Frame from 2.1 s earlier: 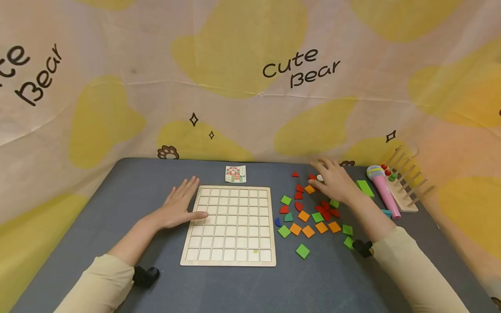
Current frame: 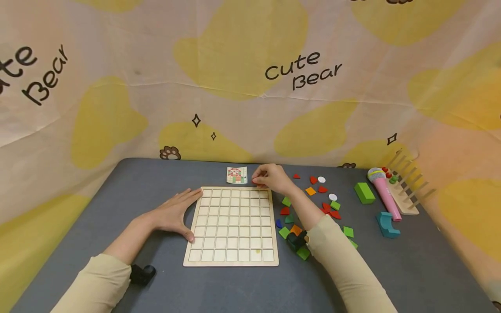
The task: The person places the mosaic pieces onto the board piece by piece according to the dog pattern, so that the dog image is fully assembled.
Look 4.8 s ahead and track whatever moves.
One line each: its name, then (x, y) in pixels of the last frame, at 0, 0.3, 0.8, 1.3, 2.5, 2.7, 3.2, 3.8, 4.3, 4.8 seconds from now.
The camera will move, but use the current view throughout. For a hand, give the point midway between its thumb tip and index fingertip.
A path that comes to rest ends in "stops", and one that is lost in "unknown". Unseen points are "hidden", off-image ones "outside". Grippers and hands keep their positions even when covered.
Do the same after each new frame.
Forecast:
red quarter-circle tile: (256, 181) (239, 183) (217, 191) stops
right hand: (250, 181) (234, 182) (215, 188) (212, 191) (217, 187) (231, 182) (279, 171) (299, 172) (296, 173) (298, 176)

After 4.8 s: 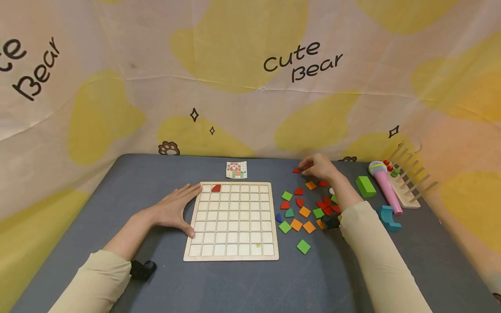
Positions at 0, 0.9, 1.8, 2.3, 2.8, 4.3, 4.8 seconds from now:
orange square tile: (311, 185) (310, 186) (272, 180) (247, 181) (233, 184) (225, 187) (225, 188)
right hand: (298, 171) (305, 186) (268, 181) (241, 179) (228, 182) (222, 185) (221, 186)

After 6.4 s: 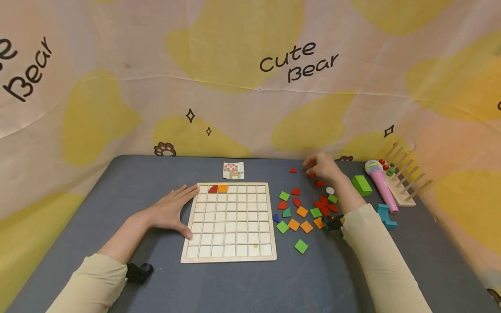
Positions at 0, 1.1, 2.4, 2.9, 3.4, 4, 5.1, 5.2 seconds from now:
red quarter-circle tile: (310, 175) (309, 174) (270, 174) (251, 177) (236, 179) (232, 184) (231, 188) (231, 188)
right hand: (303, 169) (304, 174) (264, 178) (245, 181) (231, 183) (227, 185) stops

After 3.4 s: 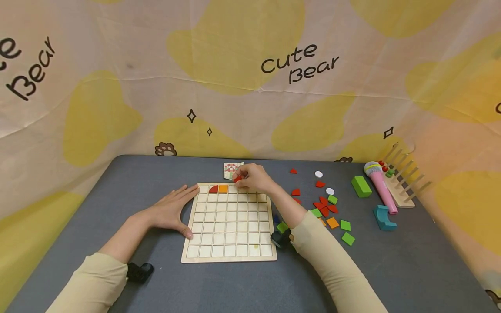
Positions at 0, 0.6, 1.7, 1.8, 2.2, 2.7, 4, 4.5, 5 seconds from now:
red quarter-circle tile: (237, 179) (233, 184) (232, 188) stops
red quarter-circle tile: (296, 192) (296, 192) (296, 192) (296, 192) (296, 192) (296, 192) (295, 192) (295, 192) (287, 184)
right hand: (232, 183) (228, 185) (228, 188) (228, 188) (245, 174) (278, 178) (291, 193) (292, 193) (284, 184)

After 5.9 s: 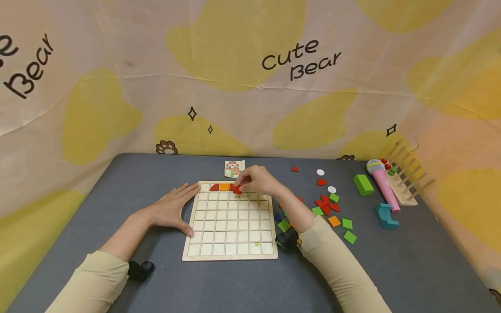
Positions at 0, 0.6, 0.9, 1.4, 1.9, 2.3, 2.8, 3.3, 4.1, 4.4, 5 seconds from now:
red quarter-circle tile: (237, 190) (224, 196) (213, 195) (203, 195) stops
right hand: (235, 189) (221, 195) (210, 193) (200, 192) (200, 194) (199, 195) (207, 189) (255, 180) (283, 196) (283, 197) (285, 194)

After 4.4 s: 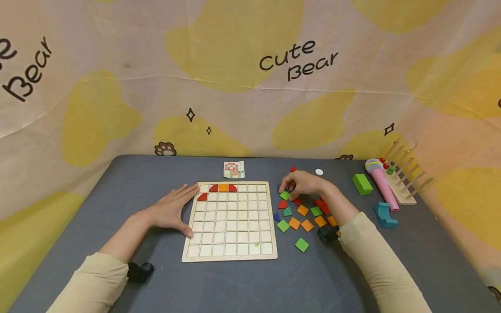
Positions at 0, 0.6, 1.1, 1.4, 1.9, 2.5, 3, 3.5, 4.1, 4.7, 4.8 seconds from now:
green square tile: (285, 195) (286, 192) (279, 189) (260, 187) (229, 192) (203, 201) (201, 204) stops
right hand: (282, 198) (284, 194) (272, 189) (256, 187) (225, 189) (201, 198) (197, 201) (197, 201) (198, 203) (232, 188) (241, 188)

